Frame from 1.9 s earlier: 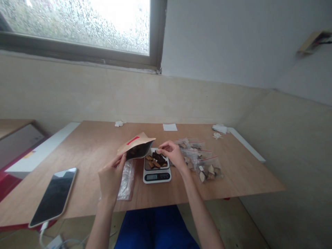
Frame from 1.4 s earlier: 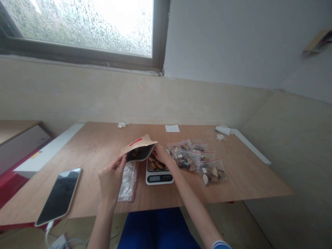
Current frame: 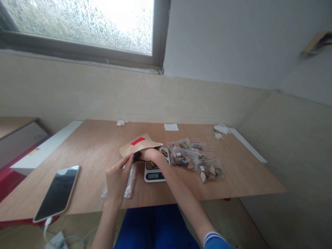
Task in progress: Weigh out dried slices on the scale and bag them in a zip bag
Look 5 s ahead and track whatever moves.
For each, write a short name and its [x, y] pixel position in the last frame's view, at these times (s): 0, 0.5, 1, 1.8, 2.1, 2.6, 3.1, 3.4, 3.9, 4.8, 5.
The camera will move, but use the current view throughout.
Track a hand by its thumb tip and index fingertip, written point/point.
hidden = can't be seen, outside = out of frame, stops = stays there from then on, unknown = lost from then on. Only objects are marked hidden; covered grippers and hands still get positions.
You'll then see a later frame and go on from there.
brown paper pouch with red label: [140, 145] [140, 144] [137, 135] stops
clear zip bag: [130, 181] [130, 181] [130, 181] [121, 170] [122, 172] [124, 166] [137, 164] [141, 157] [135, 164] [138, 165] [140, 167]
small bunch of tan dried slices: hidden hidden hidden hidden hidden hidden hidden hidden [165, 163] [164, 163] [159, 157]
left hand: [133, 157]/[133, 154] [132, 155]/[132, 153] [120, 131]/[117, 132] [134, 172]/[130, 171] [131, 173]/[129, 175] [131, 171]/[129, 173] [138, 168]/[135, 168] [128, 160]/[125, 164] [133, 155]/[130, 160] [137, 155]/[135, 161] [140, 156]/[138, 160]
right hand: [134, 157]/[130, 153] [144, 158]/[140, 159] [170, 167]/[166, 166] [177, 170]/[171, 169] [165, 185]/[157, 186] [137, 181]/[132, 179] [141, 167]/[141, 168] [156, 156]/[157, 160] [171, 162]/[169, 158] [165, 163]/[163, 161] [156, 157]/[156, 153]

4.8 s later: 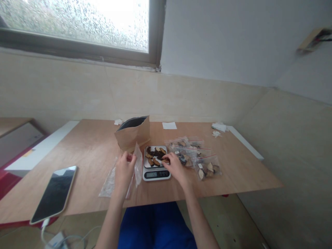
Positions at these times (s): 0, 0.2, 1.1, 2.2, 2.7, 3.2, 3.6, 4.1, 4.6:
clear zip bag: [136, 165] [138, 166] [134, 169] [136, 165] [134, 166] [134, 166] [134, 167] [141, 171] [140, 172]
small bunch of tan dried slices: [163, 162] [157, 156] hidden hidden hidden hidden hidden hidden hidden
small bunch of brown dried slices: [153, 163] [153, 163] [152, 163] [145, 164] hidden hidden hidden hidden hidden
bunch of dark-edged dried slices: [149, 153] [149, 153] [149, 153] [149, 153] [150, 152] [150, 154] [150, 152] [141, 149] [139, 157]
left hand: [135, 155]/[133, 160] [138, 155]/[137, 159] [128, 159]/[128, 164] [134, 161]/[133, 166] [128, 160]/[128, 166] [127, 160]/[127, 165] [127, 160]/[128, 165] [135, 160]/[135, 166] [133, 160]/[134, 165]
right hand: [163, 161]/[161, 159] [154, 156]/[154, 152] [151, 164]/[147, 160] [142, 164]/[139, 163] [148, 152]/[142, 147] [148, 155]/[144, 154] [149, 152]/[145, 149] [138, 150]/[139, 144] [138, 158]/[134, 156]

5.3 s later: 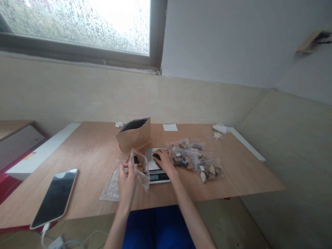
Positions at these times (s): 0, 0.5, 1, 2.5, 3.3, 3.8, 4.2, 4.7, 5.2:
clear zip bag: [140, 169] [141, 169] hidden [146, 176] [141, 172] [149, 173] [155, 172] stops
bunch of dark dried slices: [157, 156] [159, 155] [139, 161] hidden hidden hidden hidden hidden hidden
dark-edged dried slice: [165, 154] [165, 154] [165, 154] [143, 161] hidden hidden hidden hidden hidden
right hand: [154, 157]/[152, 154] [154, 154]/[152, 152] [139, 159]/[138, 160] [144, 161]/[141, 156] [152, 160]/[150, 154] [158, 163]/[152, 163] [173, 159]/[166, 162] [180, 159]/[174, 160] [180, 161]/[175, 162]

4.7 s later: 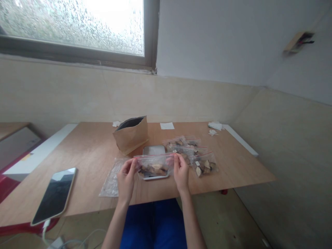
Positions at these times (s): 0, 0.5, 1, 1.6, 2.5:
left hand: [137, 161]/[139, 160] [136, 160]/[137, 161] [137, 160]/[139, 159] [141, 162]/[142, 163] [144, 164]/[145, 165]
right hand: [176, 155]/[170, 156] [175, 156]/[171, 157] [169, 157]/[166, 158] [172, 157]/[168, 159] [165, 161]/[164, 161]

